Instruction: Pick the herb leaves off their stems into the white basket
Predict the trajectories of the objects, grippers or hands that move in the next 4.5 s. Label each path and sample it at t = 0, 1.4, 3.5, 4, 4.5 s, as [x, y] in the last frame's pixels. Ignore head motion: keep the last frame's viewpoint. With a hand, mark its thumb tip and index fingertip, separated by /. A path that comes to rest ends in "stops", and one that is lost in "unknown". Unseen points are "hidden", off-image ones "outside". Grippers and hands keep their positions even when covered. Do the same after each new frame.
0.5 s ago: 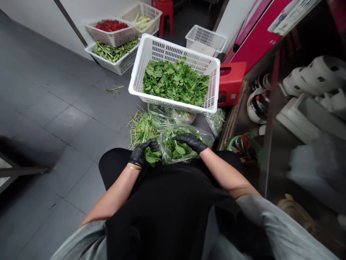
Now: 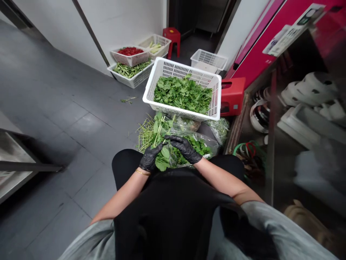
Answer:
bunch of leafy herb stems: [161, 144] [161, 144] [164, 150] [163, 152] [156, 149]
right hand: [172, 142]/[168, 138] [187, 128]/[188, 128] [170, 147]/[166, 144] [171, 156]/[172, 154] unknown

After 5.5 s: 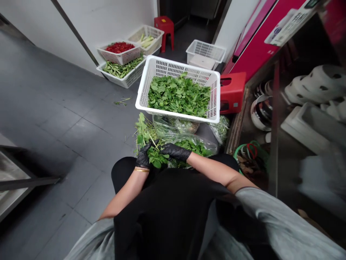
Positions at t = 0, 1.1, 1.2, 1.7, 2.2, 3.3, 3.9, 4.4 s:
bunch of leafy herb stems: [150, 144] [139, 135] [137, 135] [152, 145] [157, 150] [148, 139] [148, 138] [160, 143]
left hand: [152, 143]/[153, 140] [143, 134]/[141, 133] [142, 135]/[140, 134] [155, 142]/[153, 144] [158, 147]/[157, 149] [151, 138]/[150, 138] [153, 137]/[152, 134] [162, 143]/[161, 139]
right hand: [158, 152]/[161, 153] [196, 91]/[199, 88] [197, 92]/[202, 84] [160, 142]/[163, 140] [164, 149]/[164, 145] [200, 95]/[200, 93] unknown

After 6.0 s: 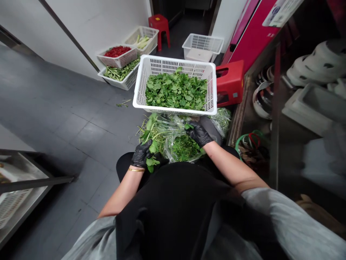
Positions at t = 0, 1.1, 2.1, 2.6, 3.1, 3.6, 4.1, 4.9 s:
bunch of leafy herb stems: [151, 142] [138, 132] [157, 145] [159, 144] [163, 147] [152, 142] [153, 139] [149, 142]
left hand: [155, 141]/[148, 148] [143, 131]/[141, 131] [160, 146]/[159, 144] [154, 151]/[153, 151] [164, 156]/[160, 155] [153, 144]/[149, 146] [152, 135]/[151, 138] [148, 139]/[149, 138]
right hand: [179, 131]/[178, 133] [187, 91]/[190, 86] [152, 139]/[156, 141] [174, 125]/[178, 126] unknown

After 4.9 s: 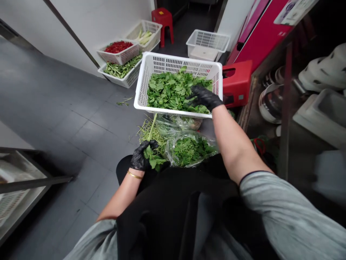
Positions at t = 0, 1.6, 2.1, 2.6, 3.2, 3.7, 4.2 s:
bunch of leafy herb stems: [151, 148] [157, 160] [156, 155] [163, 167] [150, 150] [150, 149] [157, 146]
right hand: [189, 91]/[186, 94] [163, 152]/[161, 148] [165, 147]/[165, 147] [165, 163]/[168, 163] [167, 134]/[167, 137] [174, 111]/[173, 107] [157, 142]/[158, 142]

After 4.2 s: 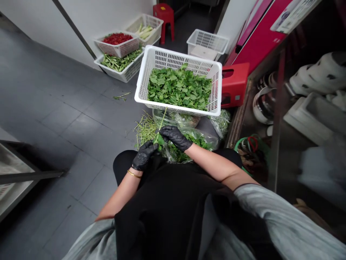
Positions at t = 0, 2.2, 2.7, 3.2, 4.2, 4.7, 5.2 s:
long leafy herb sprig: hidden hidden hidden hidden [185, 144] [194, 135] [169, 149]
left hand: [160, 146]/[158, 144] [149, 128]/[150, 130] [158, 131]/[161, 130] [158, 137]/[161, 137] [161, 137]/[164, 137] [166, 143]/[167, 141] [175, 154]/[173, 153]
right hand: [158, 133]/[159, 134] [190, 88]/[193, 79] [188, 153]/[185, 148] [197, 147]/[194, 142] [183, 142]/[183, 141] [197, 126]/[198, 123] [175, 147]/[174, 143]

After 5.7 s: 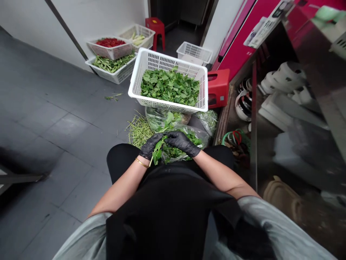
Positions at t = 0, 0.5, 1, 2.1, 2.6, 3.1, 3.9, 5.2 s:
long leafy herb sprig: [163, 139] [148, 124] [153, 107] [159, 91] [146, 87] [149, 90] [150, 98] [149, 109]
right hand: [165, 140]/[165, 140] [168, 147]/[168, 146] [162, 121]/[164, 123] [173, 94]/[171, 98] [172, 79]/[168, 84] [156, 107]/[154, 113] [156, 116]/[157, 119] [153, 113]/[149, 115]

